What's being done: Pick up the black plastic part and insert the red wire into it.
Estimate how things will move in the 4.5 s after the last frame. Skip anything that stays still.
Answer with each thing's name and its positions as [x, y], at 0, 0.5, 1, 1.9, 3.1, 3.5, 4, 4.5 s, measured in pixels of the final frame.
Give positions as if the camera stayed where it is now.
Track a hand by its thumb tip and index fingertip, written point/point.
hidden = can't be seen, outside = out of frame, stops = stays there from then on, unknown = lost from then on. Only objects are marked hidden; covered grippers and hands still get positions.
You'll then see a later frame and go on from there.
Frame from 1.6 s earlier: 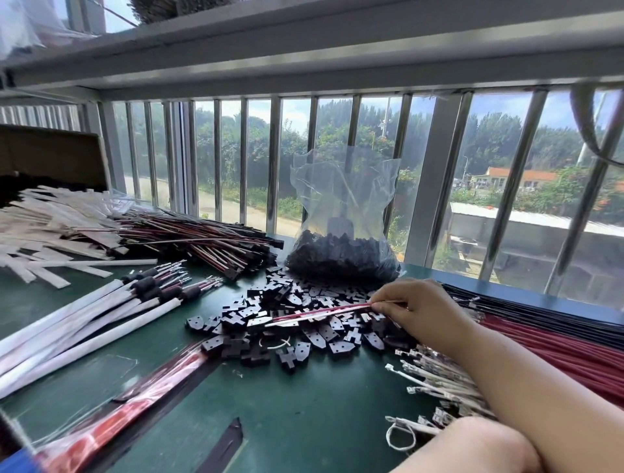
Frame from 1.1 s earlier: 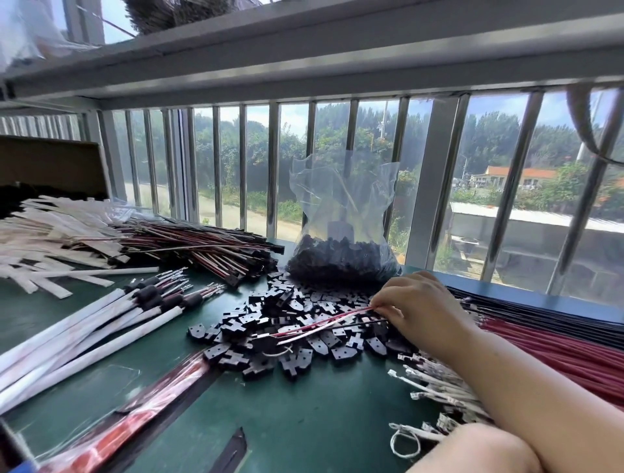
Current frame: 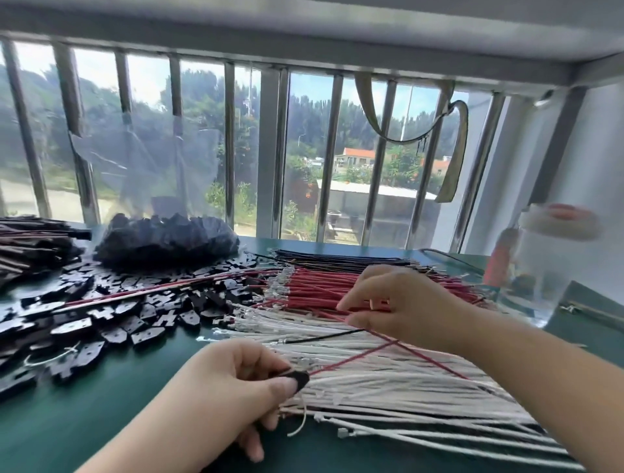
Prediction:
black plastic connector: [295, 379] [285, 369] [287, 354] [287, 355] [294, 351] [295, 356] [301, 363] [300, 354]
black wire: [327, 335] [337, 321] [351, 311] [372, 325] [380, 330] [376, 335] [375, 348] [365, 341]
red wire: [356, 357] [346, 353] [355, 339] [336, 349] [324, 350] [325, 357] [329, 368] [326, 347]
left hand: [300, 385]/[299, 380] [288, 385]/[288, 386] [295, 377]/[296, 352] [299, 391]/[301, 354] [322, 372]/[304, 344] [302, 369]/[307, 349] [311, 375]/[317, 362] [311, 361]/[319, 355]
right hand: [339, 321]/[334, 312] [344, 312]/[326, 313] [351, 313]/[353, 320] [328, 334]/[325, 330] [331, 348]/[334, 354] [324, 353]/[333, 359] [323, 360]/[338, 368] [311, 350]/[320, 358]

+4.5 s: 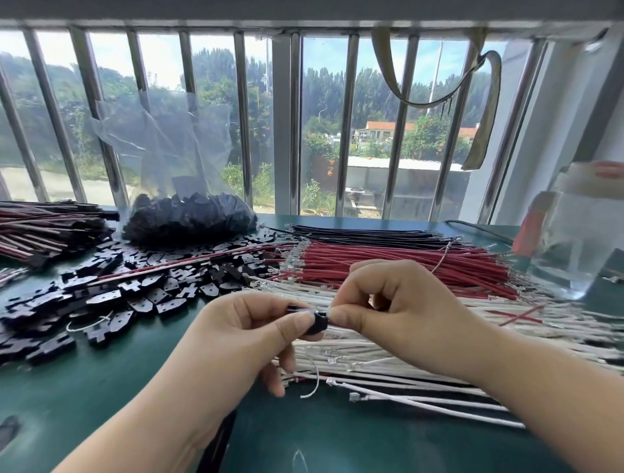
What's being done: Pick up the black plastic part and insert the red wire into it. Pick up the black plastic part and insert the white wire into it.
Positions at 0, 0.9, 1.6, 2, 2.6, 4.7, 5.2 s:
black plastic connector: [310, 320] [266, 284] hidden hidden outside stops
black wire: [375, 307] [360, 281] hidden hidden outside stops
red wire: [335, 314] [330, 281] hidden hidden outside stops
connector with three wires attached: [171, 265] [171, 265] [171, 265] [171, 265] [171, 265] [133, 269] [413, 239]
black plastic connector: hidden hidden hidden hidden [189, 280] hidden [303, 409]
left hand: [317, 325]/[328, 320] [262, 282]/[277, 289] [268, 425]/[263, 335] [213, 290]/[220, 263] [190, 293]/[199, 275] unknown
right hand: [321, 316]/[330, 323] [347, 298]/[353, 292] [518, 400]/[473, 360] [441, 445]/[436, 413] [393, 375]/[387, 362] [198, 251]/[185, 257] unknown

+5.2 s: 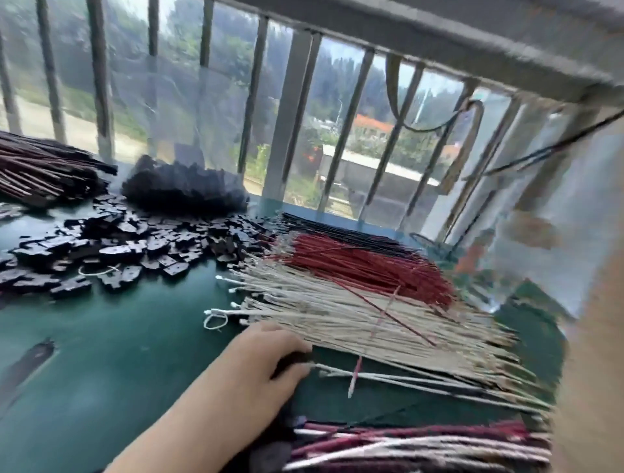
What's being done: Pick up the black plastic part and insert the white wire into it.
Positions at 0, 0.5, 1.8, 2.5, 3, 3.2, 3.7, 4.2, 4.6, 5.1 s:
connector with three wires attached: [392, 250] outside [552, 305] stops
black plastic connector: [293, 361] [293, 364] [275, 333] [282, 334] [295, 340] [303, 340] [308, 342] [319, 355] [322, 357] [320, 362]
white wire: hidden hidden hidden hidden hidden [371, 352] [367, 359] [353, 363] [351, 366] [379, 370]
left hand: [314, 364]/[323, 350] [302, 387]/[326, 376] [292, 340]/[292, 323] [291, 348]/[287, 326] [298, 367]/[309, 328] [299, 356]/[315, 338] [307, 365]/[326, 336] [323, 379]/[334, 342] [338, 392]/[324, 356] [333, 390]/[324, 370]

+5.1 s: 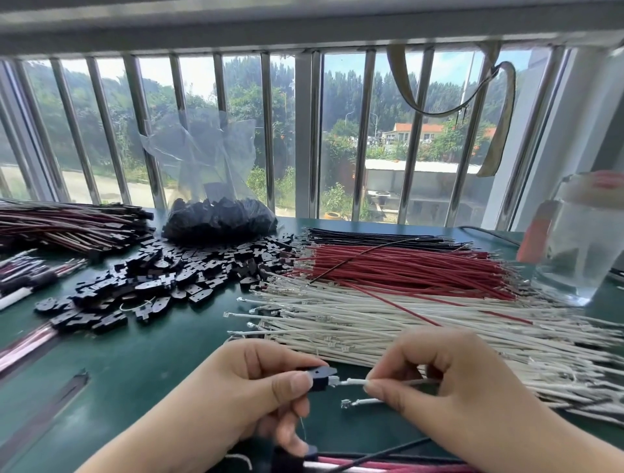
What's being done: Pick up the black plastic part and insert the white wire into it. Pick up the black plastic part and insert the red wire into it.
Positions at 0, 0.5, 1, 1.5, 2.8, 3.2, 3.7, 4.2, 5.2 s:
black plastic connector: [318, 376] [323, 383] [334, 370] [346, 372] [320, 364] [326, 362] [329, 357] [331, 355] [329, 351]
white wire: [390, 382] [390, 390] [349, 382] hidden [411, 379] [411, 371] [378, 367] [374, 367] [371, 364]
red wire: [402, 309] [402, 309] [402, 309] [402, 309] [411, 277] [412, 318] [423, 335] [422, 345] [517, 352]
left hand: [327, 408]/[330, 387] [334, 435]/[337, 390] [342, 424]/[343, 363] [353, 389]/[364, 372] [325, 380]/[318, 363] [330, 394]/[326, 367] [339, 389]/[334, 358] [338, 383]/[334, 361] [334, 378]/[331, 354]
right hand: [359, 397]/[363, 387] [347, 407]/[347, 387] [348, 402]/[358, 405] [357, 391]/[372, 395] [442, 280]/[387, 274] [397, 328]/[366, 309] [370, 356]/[365, 346] [371, 360]/[362, 348] [370, 353]/[368, 356]

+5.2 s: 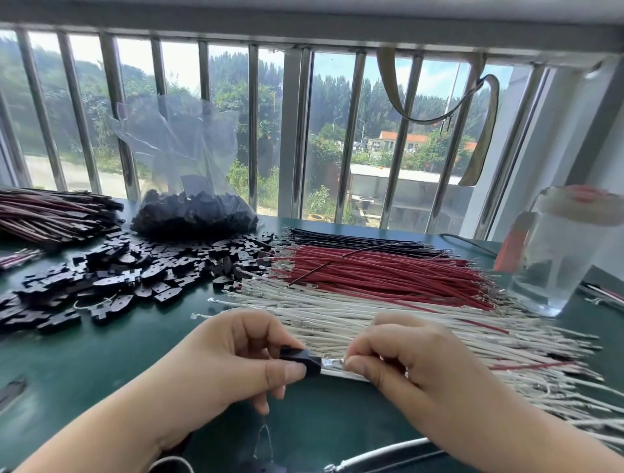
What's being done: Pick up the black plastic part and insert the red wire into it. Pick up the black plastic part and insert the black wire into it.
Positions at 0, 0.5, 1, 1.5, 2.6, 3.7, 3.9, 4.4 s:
black plastic connector: [301, 361] [303, 361] [303, 356] [303, 359] [307, 366] [298, 351] [296, 355] [293, 351]
red wire: [502, 368] [503, 369] [503, 373] [497, 355] [487, 367] [314, 349] [318, 355] [338, 353]
black wire: [339, 257] [339, 257] [339, 257] [339, 257] [339, 257] [322, 287] [332, 286] [359, 234]
left hand: [306, 392]/[304, 364] [311, 392]/[306, 372] [305, 385]/[303, 371] [300, 397]/[305, 382] [311, 387]/[315, 374] [308, 342]/[304, 337] [307, 345]/[308, 342] [303, 347]/[300, 343]
right hand: [346, 363]/[344, 366] [345, 361]/[345, 368] [339, 359]/[345, 365] [341, 372]/[339, 358] [327, 366]/[313, 347] [339, 272]/[325, 276] [342, 283]/[325, 280] [362, 241]/[356, 242]

